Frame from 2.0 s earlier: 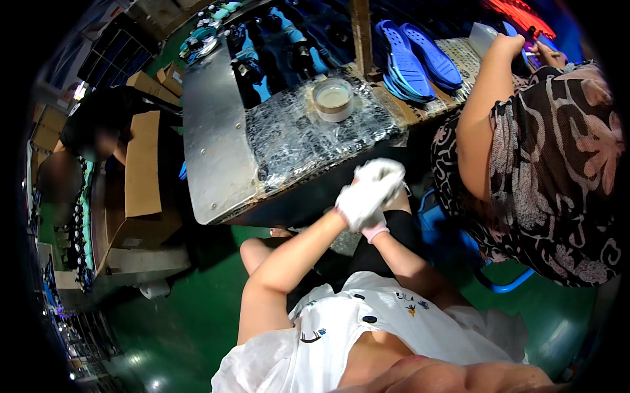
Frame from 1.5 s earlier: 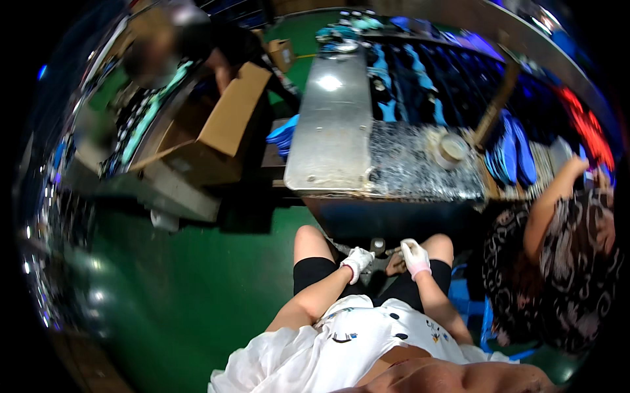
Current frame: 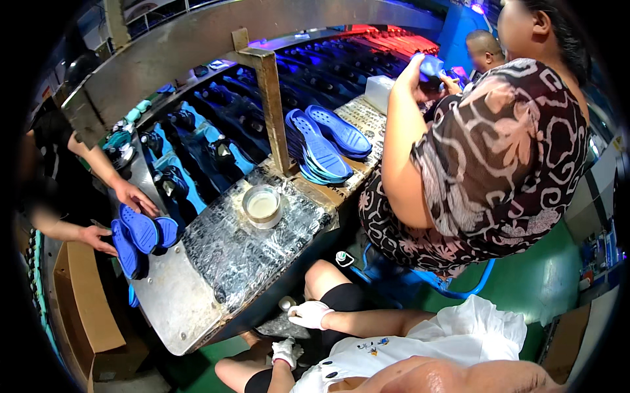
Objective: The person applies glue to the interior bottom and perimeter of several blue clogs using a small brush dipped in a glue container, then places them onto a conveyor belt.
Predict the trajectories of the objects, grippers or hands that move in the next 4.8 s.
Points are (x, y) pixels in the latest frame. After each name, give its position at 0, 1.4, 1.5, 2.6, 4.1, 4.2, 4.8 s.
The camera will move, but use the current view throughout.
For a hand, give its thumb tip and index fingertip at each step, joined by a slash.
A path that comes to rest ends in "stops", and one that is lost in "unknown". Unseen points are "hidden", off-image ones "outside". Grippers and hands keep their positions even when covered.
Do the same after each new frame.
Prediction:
stack of blue clog soles with cyan edges: (141, 228) (141, 228) (141, 228) (141, 228) (178, 285) (179, 288) (171, 332)
stack of blue clog soles: (124, 249) (124, 249) (124, 249) (129, 252) (146, 286) stops
left hand: (291, 337)/(294, 341) (270, 322)/(271, 328) (258, 312)/(258, 316) (157, 273)/(140, 265) (195, 323)/(191, 321) (196, 329)/(193, 330) (206, 343)/(187, 326)
right hand: (291, 319)/(291, 315) (297, 310)/(300, 307) (298, 310)/(300, 307) (293, 311)/(295, 308) (289, 315)/(290, 312) (290, 315)/(291, 312) (297, 304)/(296, 304)

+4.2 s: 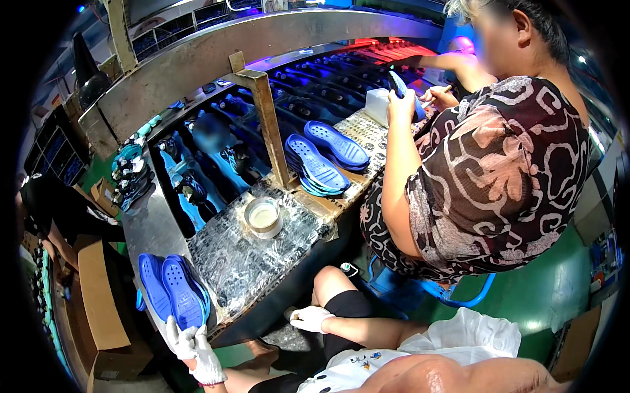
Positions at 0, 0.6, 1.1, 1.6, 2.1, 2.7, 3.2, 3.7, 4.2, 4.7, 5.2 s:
small wooden glue brush: hidden (299, 317) (291, 334) (288, 342) (288, 350) (304, 305) (306, 318) (305, 319) (304, 318) (303, 317) (290, 205)
stack of blue clog soles with cyan edges: (184, 292) (173, 330) (190, 351) (194, 347) (198, 342) (193, 340) (205, 310) (318, 209) (312, 170) stops
left hand: (199, 331)/(196, 332) (206, 343)/(190, 326) (229, 341)/(209, 338) (233, 340)/(210, 337) (239, 339)/(216, 333) (221, 338)/(203, 330) (212, 314)/(220, 317) (331, 219)/(317, 208) (352, 185)/(334, 169) (162, 318)/(153, 321) (182, 337)/(176, 335)
right hand: (293, 323)/(294, 320) (299, 313)/(299, 312) (311, 328)/(297, 327) (298, 337)/(290, 339) (298, 347)/(292, 347) (318, 298)/(310, 300) (305, 306)/(307, 304) (304, 309)/(305, 308) (302, 306)/(305, 306) (304, 308)/(303, 308) (297, 204)/(294, 199)

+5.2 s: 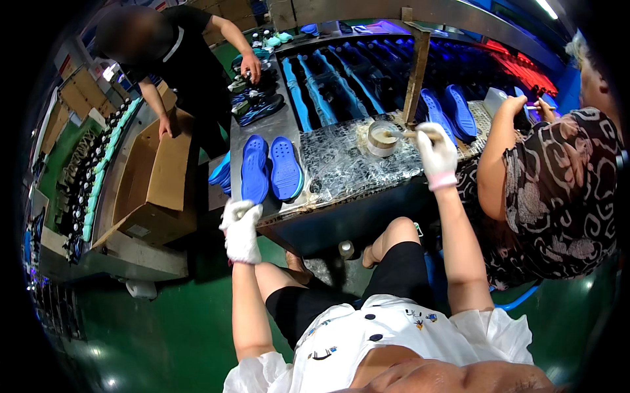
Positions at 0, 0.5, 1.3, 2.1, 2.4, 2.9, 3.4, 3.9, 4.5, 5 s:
small wooden glue brush: (411, 134) (393, 123) (367, 229) (379, 230) (397, 222) (372, 243) (371, 240) (371, 241) (378, 239) (372, 235)
stack of blue clog soles: (255, 169) (255, 193) (273, 206) (275, 207) (285, 184) (443, 131) (434, 122) stops
stack of blue clog soles with cyan edges: (285, 168) (285, 168) (285, 168) (285, 168) (285, 168) (285, 168) (285, 168) (283, 170) (285, 203) (276, 220)
left hand: (252, 209)/(247, 206) (242, 207)/(245, 209) (307, 218)/(282, 216) (308, 220)/(280, 214) (318, 203)/(296, 194) (444, 143)/(434, 151) (340, 168)/(338, 160) (288, 206)/(286, 200) (290, 214)/(291, 213) (311, 221)/(288, 212)
right hand: (416, 135)/(415, 130) (396, 116)/(398, 116) (379, 228)/(379, 224) (384, 228)/(385, 230) (407, 219)/(405, 217) (380, 235)/(379, 235) (378, 232)/(378, 234) (381, 231)/(380, 232) (388, 229)/(387, 229) (384, 235)/(382, 230)

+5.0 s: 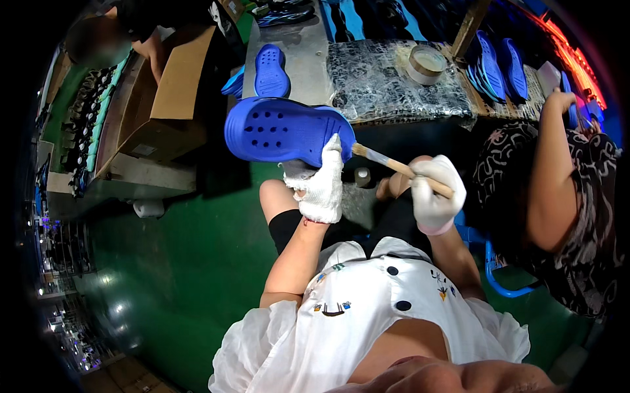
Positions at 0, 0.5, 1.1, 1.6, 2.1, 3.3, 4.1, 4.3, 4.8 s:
stack of blue clog soles with cyan edges: (289, 132) (294, 136) (293, 127) (462, 75) (537, 66) (507, 70) stops
stack of blue clog soles: (271, 71) (271, 71) (271, 71) (271, 71) (271, 71) (225, 76) (270, 130) (270, 129) (275, 132)
left hand: (332, 139)/(305, 125) (338, 141)/(316, 127) (332, 136)/(301, 124) (433, 100)/(423, 93) (520, 69)/(500, 54) (227, 100)/(226, 104) (319, 139)/(292, 129) (321, 141)/(291, 130) (326, 141)/(294, 131)
right hand: (416, 173)/(416, 166) (413, 169)/(415, 165) (417, 171)/(419, 168) (402, 167)/(401, 168) (402, 165)/(401, 165) (409, 164)/(408, 163) (408, 171)/(410, 164) (411, 171)/(413, 164) (408, 173)/(409, 171)

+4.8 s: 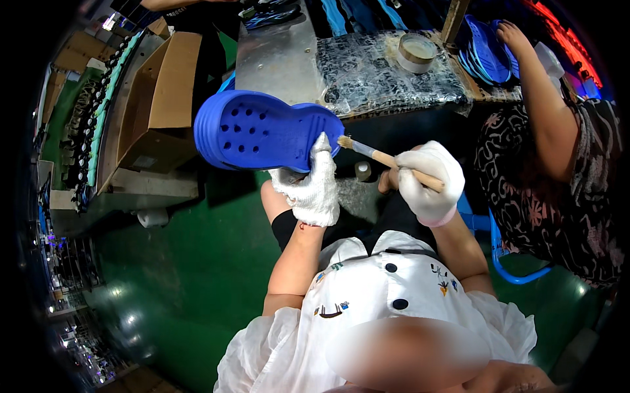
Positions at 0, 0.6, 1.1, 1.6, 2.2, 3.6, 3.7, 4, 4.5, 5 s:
small wooden glue brush: (390, 161) (387, 172) (384, 171) (384, 170) (390, 171) (443, 108) (459, 93) (437, 41) (443, 29) (453, 31)
stack of blue clog soles: (268, 132) (269, 109) (481, 67) (490, 52) stops
stack of blue clog soles with cyan edges: hidden hidden hidden hidden hidden (301, 64) (301, 64) (302, 97) (299, 114) (303, 111)
left hand: (319, 137)/(287, 129) (285, 116)/(305, 119) (487, 98)/(476, 99) (445, 57)/(442, 65) (230, 78)/(245, 89) (317, 96)/(311, 92) (317, 101)/(311, 96) (315, 139)/(309, 134) (275, 131)/(275, 129) (295, 122)/(295, 124)
right hand: (404, 163)/(404, 160) (395, 164)/(395, 163) (390, 162)/(392, 163) (393, 159)/(394, 161) (399, 160)/(399, 160) (461, 107)/(459, 104) (472, 93)/(470, 88) (443, 36)/(443, 35) (449, 19)/(451, 23) (467, 25)/(459, 33)

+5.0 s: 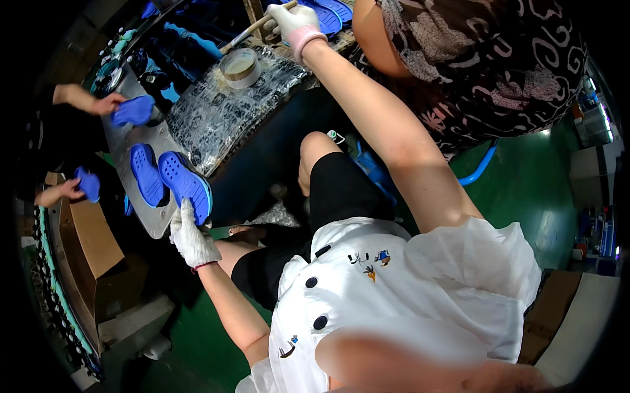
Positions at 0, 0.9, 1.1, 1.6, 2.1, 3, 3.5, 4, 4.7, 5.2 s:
small wooden glue brush: (256, 26) (246, 180) (248, 173) (253, 170) (294, 186) (280, 179) (285, 180) (290, 183) (272, 152) (251, 173)
stack of blue clog soles with cyan edges: (185, 187) (160, 194) (160, 193) (162, 189) (145, 161) outside (308, 8) stops
stack of blue clog soles: (147, 174) (147, 174) (147, 174) (147, 174) (147, 174) (147, 174) (147, 174) (146, 174) (140, 210) (158, 201)
left hand: (185, 200)/(188, 200) (198, 197)/(182, 207) (198, 197)/(181, 208) (199, 194)/(184, 203) (143, 170)/(155, 176) (322, 1)/(319, 12) (149, 151)/(135, 152) (138, 179)/(136, 187) (162, 210)/(135, 229) (190, 205)/(153, 218)
right hand: (264, 11)/(263, 23) (252, 173)/(249, 170) (253, 166)/(249, 162) (254, 156)/(251, 154) (291, 170)/(295, 171) (280, 171)/(283, 176) (281, 171)/(285, 174) (286, 166)/(290, 168) (289, 140)/(280, 135) (261, 165)/(254, 163)

